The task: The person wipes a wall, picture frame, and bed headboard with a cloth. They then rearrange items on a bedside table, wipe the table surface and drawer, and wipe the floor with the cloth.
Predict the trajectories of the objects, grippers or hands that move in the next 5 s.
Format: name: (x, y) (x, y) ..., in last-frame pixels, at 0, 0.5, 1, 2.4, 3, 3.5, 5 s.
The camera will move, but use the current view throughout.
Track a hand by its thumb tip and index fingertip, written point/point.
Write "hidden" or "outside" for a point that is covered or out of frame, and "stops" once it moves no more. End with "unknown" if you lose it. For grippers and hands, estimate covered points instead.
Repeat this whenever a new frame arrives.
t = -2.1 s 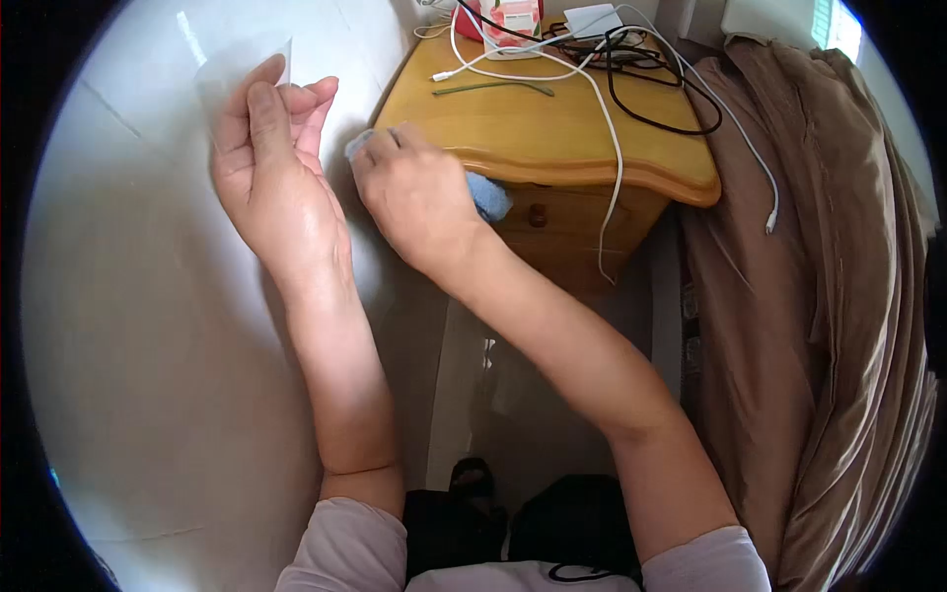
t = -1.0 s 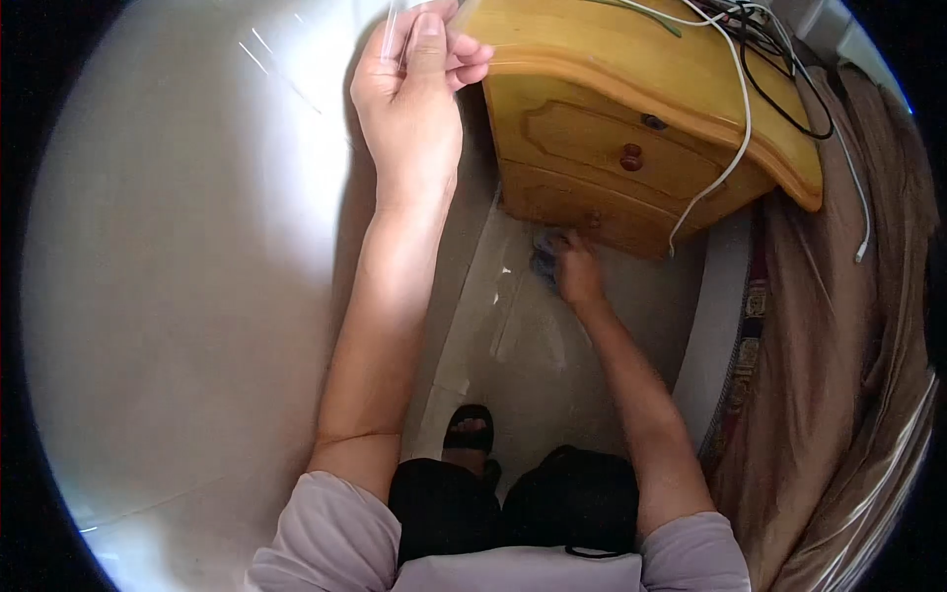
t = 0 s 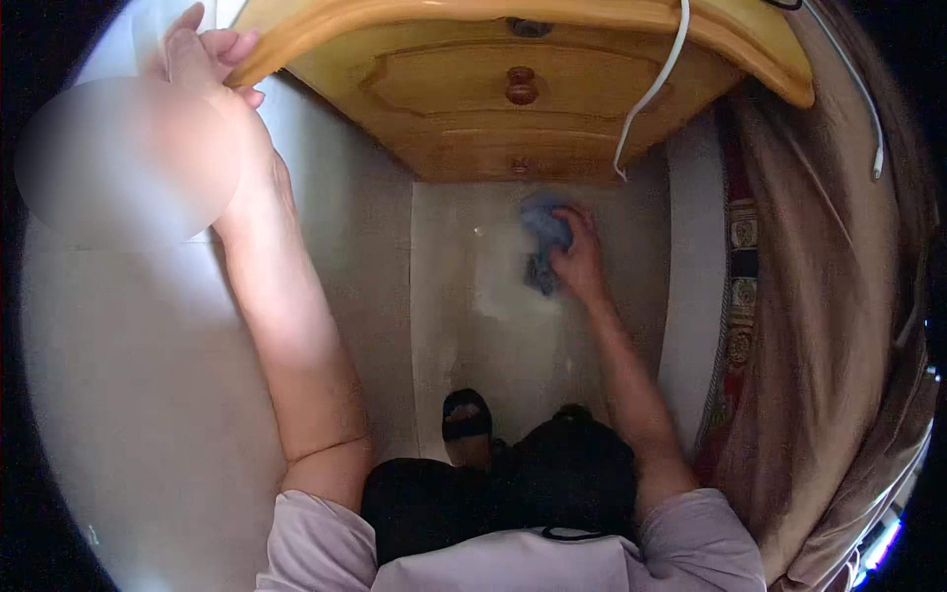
blue cleaning cloth: (545, 234) (475, 315) (640, 227) (598, 274) (487, 333) (645, 310) (573, 229)
clear plastic wrapper: (169, 41) (187, 23) (203, 9) outside hidden hidden hidden
left hand: (184, 39)/(198, 22) (183, 42)/(197, 21) (178, 34)/(192, 23) (200, 17)/(214, 5) (224, 1)/outside (228, 3)/outside (262, 32)/(295, 33)
right hand: (549, 250)/(554, 216) (482, 328)/(461, 311) (659, 220)/(668, 213) (622, 288)/(617, 274) (514, 342)/(496, 329) (626, 313)/(636, 291) (570, 253)/(562, 228)

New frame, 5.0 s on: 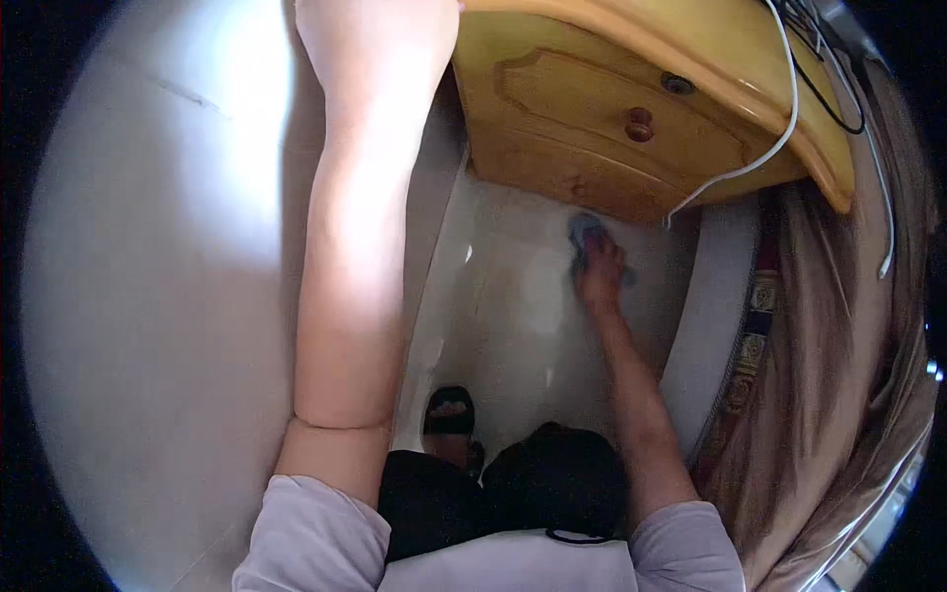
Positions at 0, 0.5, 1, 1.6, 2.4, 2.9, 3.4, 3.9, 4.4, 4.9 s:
blue cleaning cloth: (589, 241) (496, 365) (559, 283) (547, 300) (495, 276) (448, 192) (459, 200) (514, 207) (513, 369) (499, 232)
clear plastic wrapper: hidden hidden outside (466, 280) (482, 345) (482, 345) hidden hidden hidden hidden
left hand: outside outside outside (463, 267)/(462, 262) (506, 240)/(508, 249) (441, 190)/(413, 171) (470, 238)/(472, 217) (507, 238)/(527, 214) (512, 366)/(521, 359) (491, 253)/(485, 206)
right hand: (580, 264)/(579, 238) (492, 349)/(483, 329) (570, 268)/(563, 255) (560, 289)/(558, 276) (516, 267)/(512, 241) (551, 299)/(555, 289) (469, 350)/(468, 332) (629, 315)/(635, 318) (609, 254)/(610, 250) (537, 224)/(542, 221)

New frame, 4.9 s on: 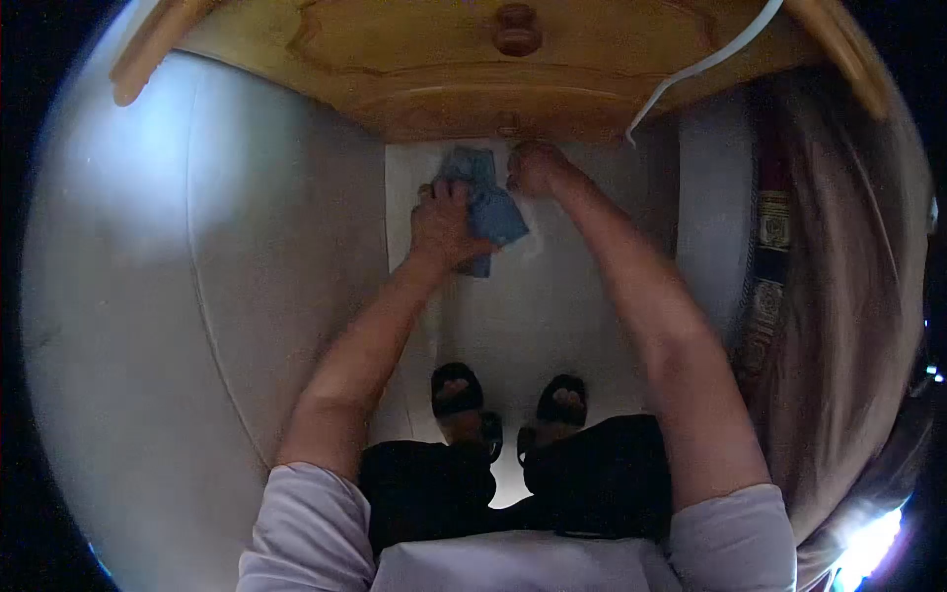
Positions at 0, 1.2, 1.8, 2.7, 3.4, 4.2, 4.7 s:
blue cleaning cloth: (479, 207) (447, 178) (468, 302) (480, 345) (530, 315) (348, 110) (406, 221)
clear plastic wrapper: hidden hidden hidden hidden hidden (544, 493) (544, 536)
left hand: (478, 231)/(457, 184) (431, 210)/(422, 171) (448, 340)/(442, 308) (452, 345)/(449, 330) (524, 357)/(504, 332) unknown
right hand: (516, 183)/(521, 177) (538, 136)/(542, 136) (557, 137)/(561, 142) (584, 185)/(586, 184) (707, 400)/(686, 374) (556, 486)/(553, 468) (556, 530)/(545, 516)

